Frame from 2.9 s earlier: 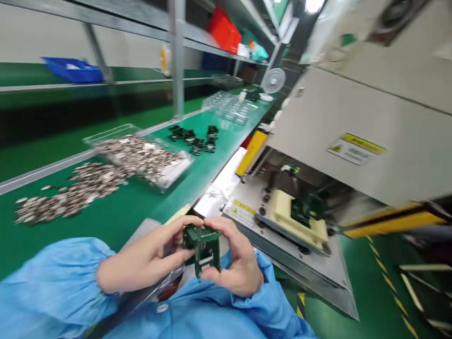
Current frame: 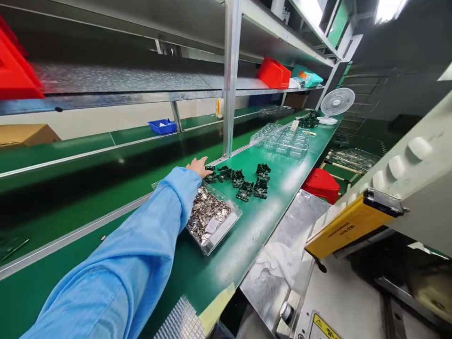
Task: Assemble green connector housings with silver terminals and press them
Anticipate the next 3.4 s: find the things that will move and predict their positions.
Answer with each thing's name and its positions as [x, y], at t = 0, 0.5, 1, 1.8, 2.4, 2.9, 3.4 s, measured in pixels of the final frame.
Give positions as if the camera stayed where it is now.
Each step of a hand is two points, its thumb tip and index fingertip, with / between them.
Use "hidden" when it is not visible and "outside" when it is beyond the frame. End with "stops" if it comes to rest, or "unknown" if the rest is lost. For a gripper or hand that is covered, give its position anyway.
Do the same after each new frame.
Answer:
left hand: [217, 166]/[211, 161] [63, 227]/[50, 213] [35, 223]/[2, 223] outside outside outside outside

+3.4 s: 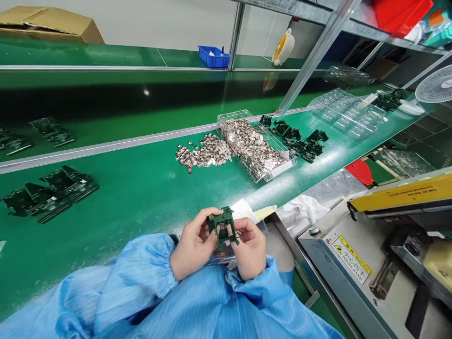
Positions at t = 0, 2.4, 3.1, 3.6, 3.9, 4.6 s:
green connector housing: [222, 228] [258, 210] [254, 210] [260, 215] [259, 216] hidden
left hand: [223, 228]/[222, 215] [257, 215]/[265, 201] [248, 215]/[252, 202] [250, 218]/[256, 207] [250, 222]/[253, 210] outside

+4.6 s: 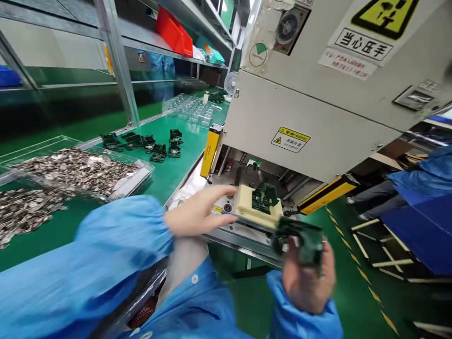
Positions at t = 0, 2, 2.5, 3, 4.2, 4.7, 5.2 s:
green connector housing: [265, 197] [172, 155] hidden hidden hidden hidden hidden
green connector housing: hidden hidden hidden hidden outside outside [9, 305]
small silver terminal: hidden hidden hidden hidden [13, 270] [22, 290] hidden
left hand: [233, 221]/[238, 193] [174, 159]/[168, 152] outside unknown

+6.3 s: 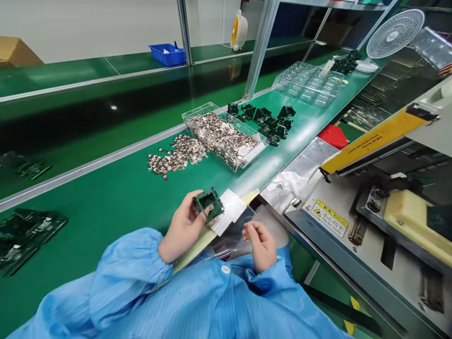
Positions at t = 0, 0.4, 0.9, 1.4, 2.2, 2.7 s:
green connector housing: [208, 204] [237, 198] [234, 195] [220, 206] [225, 212] hidden
left hand: [212, 209]/[209, 196] [234, 202]/[234, 188] [232, 200]/[232, 186] [218, 211]/[219, 197] [223, 216]/[226, 203] [395, 250]/[403, 225]
right hand: [245, 223]/[240, 226] [232, 219]/[229, 229] [228, 231]/[230, 241] [237, 214]/[233, 213] [233, 223]/[240, 193] unknown

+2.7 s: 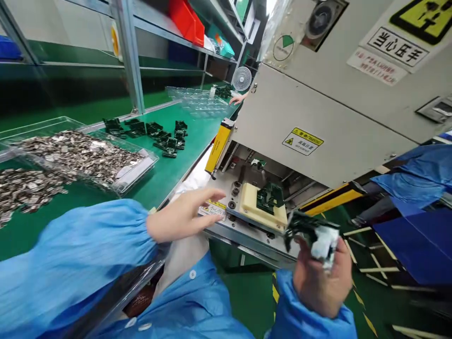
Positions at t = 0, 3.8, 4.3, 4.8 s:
left hand: [222, 218]/[228, 197] outside outside outside

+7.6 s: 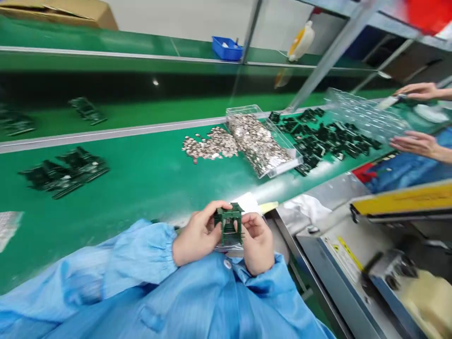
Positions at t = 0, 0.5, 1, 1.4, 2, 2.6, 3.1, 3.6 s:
green connector housing: hidden outside outside outside outside outside outside [426, 278]
green connector housing: [230, 224] [257, 203] [248, 204] [241, 204] [242, 210] [246, 218] outside outside
left hand: [227, 221]/[230, 207] [264, 209]/[257, 195] [252, 205]/[246, 194] [243, 205]/[240, 196] [238, 210]/[242, 199] [245, 217]/[247, 204] outside outside
right hand: [239, 221]/[243, 224] [247, 221]/[241, 232] [233, 231]/[230, 239] [250, 231]/[245, 232] [243, 210]/[242, 214] [256, 222]/[263, 220] outside outside

